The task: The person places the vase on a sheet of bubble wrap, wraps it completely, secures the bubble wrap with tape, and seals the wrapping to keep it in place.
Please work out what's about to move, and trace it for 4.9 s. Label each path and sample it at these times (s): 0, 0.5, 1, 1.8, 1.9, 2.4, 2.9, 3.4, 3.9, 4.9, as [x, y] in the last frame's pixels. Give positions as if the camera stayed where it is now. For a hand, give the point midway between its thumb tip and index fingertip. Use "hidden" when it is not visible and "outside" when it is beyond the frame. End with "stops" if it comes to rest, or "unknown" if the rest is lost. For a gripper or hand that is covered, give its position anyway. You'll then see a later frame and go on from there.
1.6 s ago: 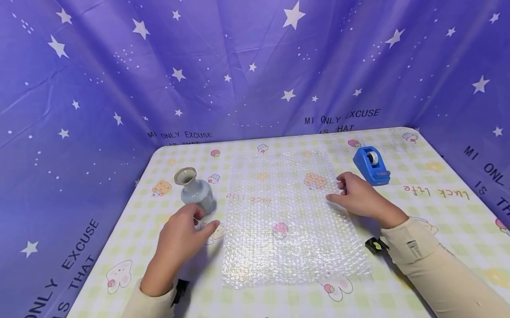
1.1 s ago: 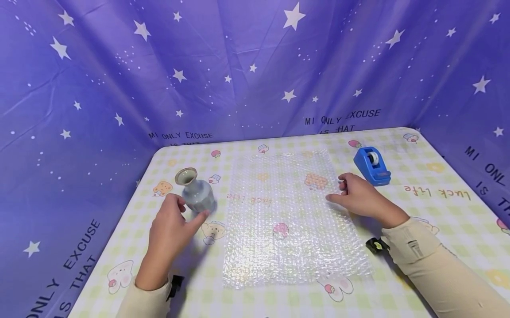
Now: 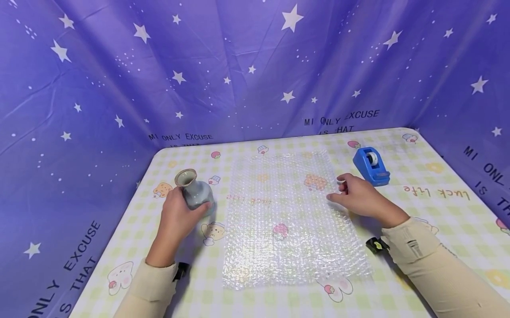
pale blue ceramic vase: [196, 193] [196, 193] [196, 193] [197, 192] [198, 191] [208, 188] [220, 189] [235, 193] [249, 199] [270, 213]
left hand: [201, 195] [203, 195] [203, 195] [205, 194] [206, 194] [216, 194] [227, 193] [241, 197] [254, 204] [273, 218]

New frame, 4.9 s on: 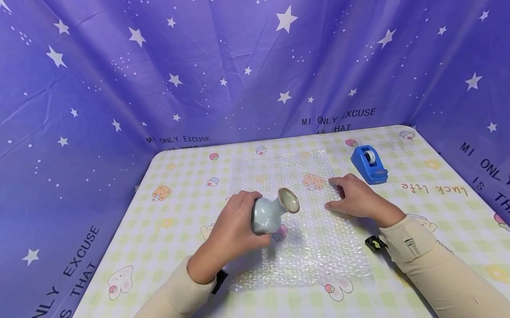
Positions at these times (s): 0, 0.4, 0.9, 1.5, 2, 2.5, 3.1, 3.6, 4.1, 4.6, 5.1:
pale blue ceramic vase: [268, 214] [273, 218] [282, 226] [287, 238] [293, 245] [299, 250] [306, 258] [308, 260] [306, 257] stops
left hand: [271, 218] [277, 221] [285, 231] [290, 240] [294, 247] [299, 253] [307, 262] [309, 263] [307, 261] [304, 259] [296, 257]

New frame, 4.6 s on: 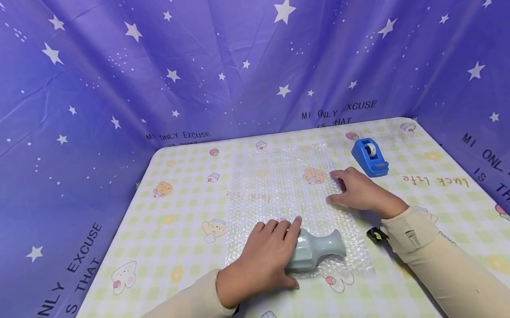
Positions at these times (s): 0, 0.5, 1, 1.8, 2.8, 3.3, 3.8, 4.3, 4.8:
pale blue ceramic vase: [306, 249] [305, 249] [305, 246] [302, 244] [299, 225] stops
clear bubble wrap sheet: [289, 209] [289, 209] [289, 209] [288, 209] [285, 192] stops
left hand: [305, 253] [297, 251] [294, 252] [295, 253] [295, 234] stops
right hand: [337, 187] [333, 191] [320, 204] [318, 250] [314, 225] [306, 233] [306, 236] [304, 233] [303, 228]

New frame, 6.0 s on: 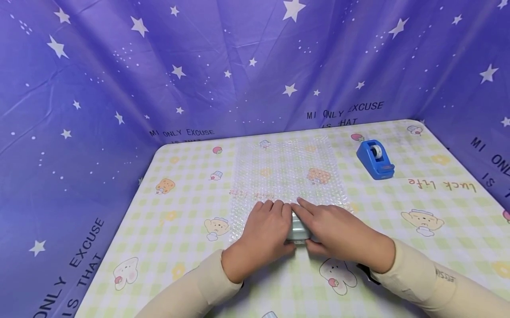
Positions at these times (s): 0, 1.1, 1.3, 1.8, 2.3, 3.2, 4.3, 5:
left hand: [296, 228] [297, 224] [295, 227] [295, 229] [295, 228] [296, 226] [297, 217] [297, 218]
right hand: [307, 222] [307, 222] [307, 222] [307, 221] [306, 219] [306, 216] [315, 236] [316, 233]

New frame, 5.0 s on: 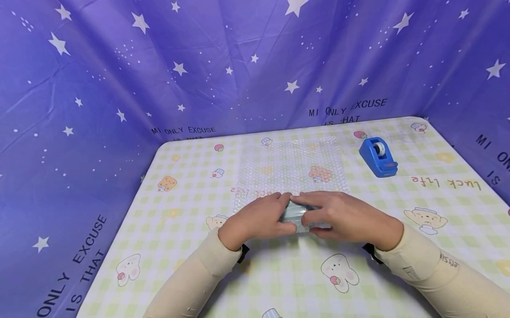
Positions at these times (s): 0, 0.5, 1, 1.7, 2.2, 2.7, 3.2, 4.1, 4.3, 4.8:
left hand: [298, 216] [299, 213] [292, 214] [292, 214] [293, 214] [296, 213] [298, 211] [300, 204] stops
right hand: [317, 231] [316, 229] [316, 229] [316, 228] [317, 227] [317, 227] [316, 225] [314, 220] [314, 220] [319, 220]

